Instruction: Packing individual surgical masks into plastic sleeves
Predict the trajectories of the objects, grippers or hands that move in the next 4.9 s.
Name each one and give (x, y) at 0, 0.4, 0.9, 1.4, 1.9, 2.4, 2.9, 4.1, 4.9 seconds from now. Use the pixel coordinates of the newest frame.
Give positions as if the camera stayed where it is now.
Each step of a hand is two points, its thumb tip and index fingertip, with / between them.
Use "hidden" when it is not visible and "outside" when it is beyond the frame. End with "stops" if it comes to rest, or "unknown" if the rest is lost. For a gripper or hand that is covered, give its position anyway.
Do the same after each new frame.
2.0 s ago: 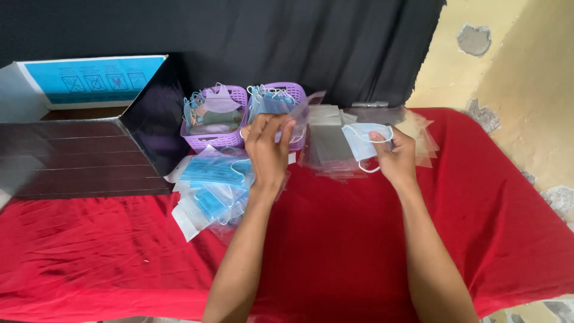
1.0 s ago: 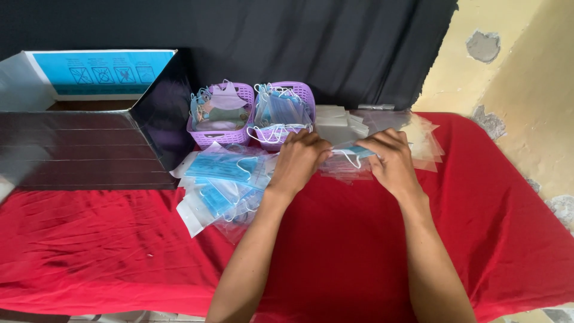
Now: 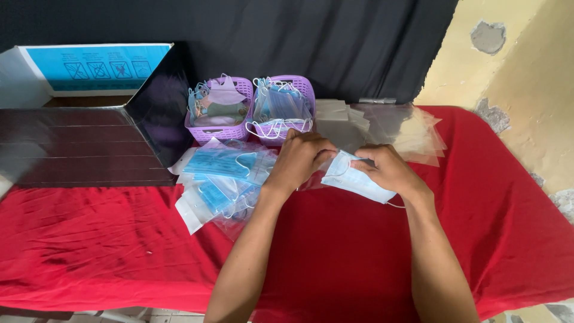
light blue surgical mask: (357, 177) (354, 176) (357, 180) (351, 177) (348, 170) (348, 174) (347, 170) (335, 127) (318, 137)
clear plastic sleeve with white header: (316, 175) (315, 176) (317, 176) (325, 172) (330, 167) (331, 170) (332, 170) (324, 160) (315, 150)
left hand: (333, 151)/(333, 157) (336, 154)/(341, 154) (339, 160)/(348, 153) (334, 159)/(345, 146) (334, 155)/(345, 138) (335, 156)/(347, 142) (338, 157)/(349, 145) (323, 127)/(321, 121) (309, 119)/(308, 114)
right hand: (353, 164)/(360, 169) (357, 163)/(346, 162) (355, 164)/(348, 169) (352, 163)/(354, 168) (351, 160)/(354, 166) (345, 157)/(347, 165) (356, 166)/(356, 165) (349, 112)/(353, 108) (334, 119)/(334, 122)

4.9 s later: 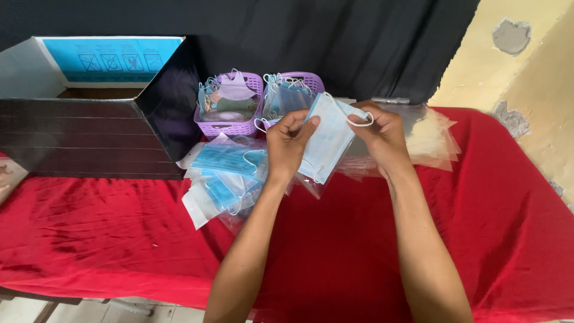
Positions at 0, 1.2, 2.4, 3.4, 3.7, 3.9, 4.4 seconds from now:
light blue surgical mask: (328, 137) (326, 151) (324, 159) (326, 161) (330, 156) (339, 155) (344, 156)
clear plastic sleeve with white header: (325, 151) (324, 155) (323, 161) (325, 163) (329, 159) (337, 159) (342, 161)
left hand: (320, 118)/(319, 113) (331, 131)/(331, 130) (330, 138)/(332, 139) (340, 141)/(340, 140) (335, 136)/(336, 131) (338, 137)/(334, 117) (335, 147)/(337, 142)
right hand: (345, 120)/(346, 122) (350, 123)/(348, 119) (353, 131)/(353, 134) (342, 154)/(349, 158) (354, 142)/(357, 130) (370, 133)/(363, 123) (383, 129)/(369, 121)

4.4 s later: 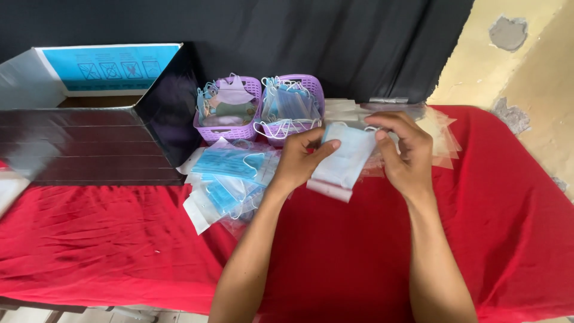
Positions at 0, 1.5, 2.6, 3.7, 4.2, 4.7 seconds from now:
light blue surgical mask: (343, 156) (332, 165) (239, 170) (230, 164) stops
clear plastic sleeve with white header: (341, 161) (329, 169) (237, 170) (227, 163) stops
clear plastic sleeve with white header: hidden hidden (346, 140) (337, 138) (320, 183) (317, 194)
left hand: (334, 147)/(336, 142) (348, 151)/(330, 105) (278, 191)/(269, 178) (274, 107)/(271, 108) (276, 108)/(274, 109) (273, 103)/(277, 102)
right hand: (381, 128)/(366, 120) (350, 147)/(353, 145) (356, 152)/(356, 136) (349, 155)/(345, 145) (338, 177)/(338, 179) (348, 165)/(344, 166)

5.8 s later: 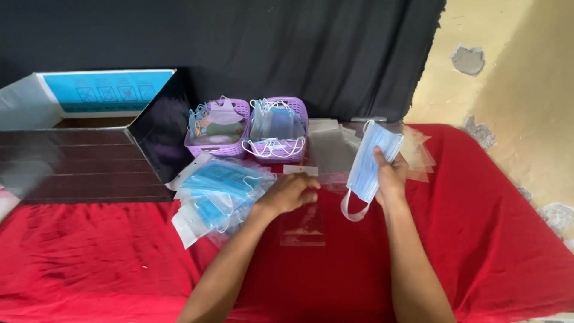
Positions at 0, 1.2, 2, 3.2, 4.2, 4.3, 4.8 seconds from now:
periwinkle blue surgical mask: (373, 161) (348, 176) (336, 181) (334, 181) (321, 189) (319, 191) (319, 199)
clear plastic sleeve with white header: (302, 207) (305, 177) (276, 150) (273, 161) (276, 167) (277, 167) (287, 160)
left hand: (318, 198)/(318, 191) (303, 155)/(317, 179) (265, 146)/(275, 136) (281, 150)/(275, 141) (287, 151)/(275, 142) (289, 153)/(278, 144) (298, 157)/(293, 142)
right hand: (374, 147)/(377, 144) (338, 152)/(338, 156) (330, 160)/(331, 165) (337, 159)/(335, 165) (321, 169)/(318, 171) (317, 169)/(316, 172) (309, 178)/(308, 178)

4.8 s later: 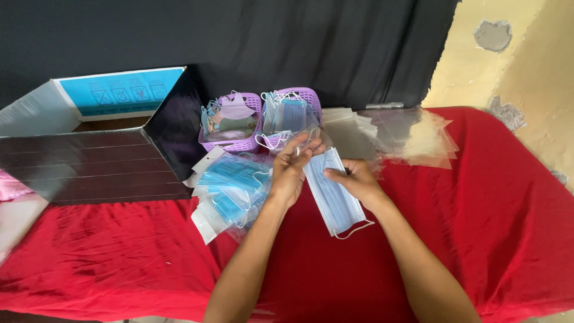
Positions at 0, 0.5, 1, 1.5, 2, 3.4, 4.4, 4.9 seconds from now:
periwinkle blue surgical mask: (335, 191) (339, 192) (339, 192) (337, 185) (335, 177) (323, 169) (317, 168) (314, 159)
left hand: (311, 149)/(306, 134) (317, 162)/(320, 134) (320, 169)/(320, 129) (316, 164)/(320, 132) (312, 158)/(318, 135) (298, 148)/(290, 122) (297, 152)/(288, 127) (294, 149)/(286, 129)
right hand: (323, 170)/(322, 170) (326, 175)/(327, 172) (334, 165)/(337, 176) (330, 163)/(333, 171) (339, 165)/(344, 172) (332, 168)/(334, 170) (333, 171)/(332, 174) (332, 173)/(336, 173)

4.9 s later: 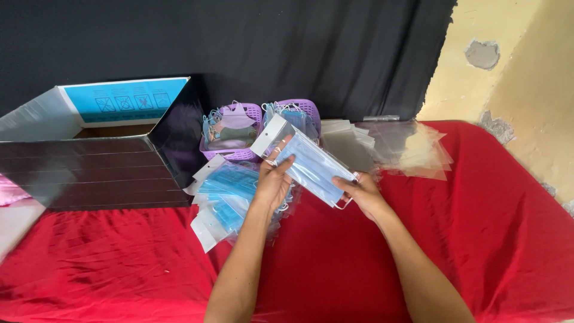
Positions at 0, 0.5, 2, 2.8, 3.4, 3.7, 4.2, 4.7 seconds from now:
clear plastic sleeve with white header: (302, 160) (300, 158) (318, 171) (313, 168) (313, 171) stops
left hand: (293, 157)/(286, 138) (293, 157)/(286, 143) (319, 161)/(316, 159) (312, 158)/(308, 158) (314, 160)/(310, 161) (315, 161)/(311, 162) (316, 163)/(314, 161) (321, 165)/(309, 138)
right hand: (331, 181)/(334, 182) (332, 183)/(334, 186) (343, 130)/(342, 122) (333, 129)/(331, 130) (330, 151)/(322, 145) (329, 153)/(321, 146) (326, 161)/(325, 145) (322, 165)/(339, 176)

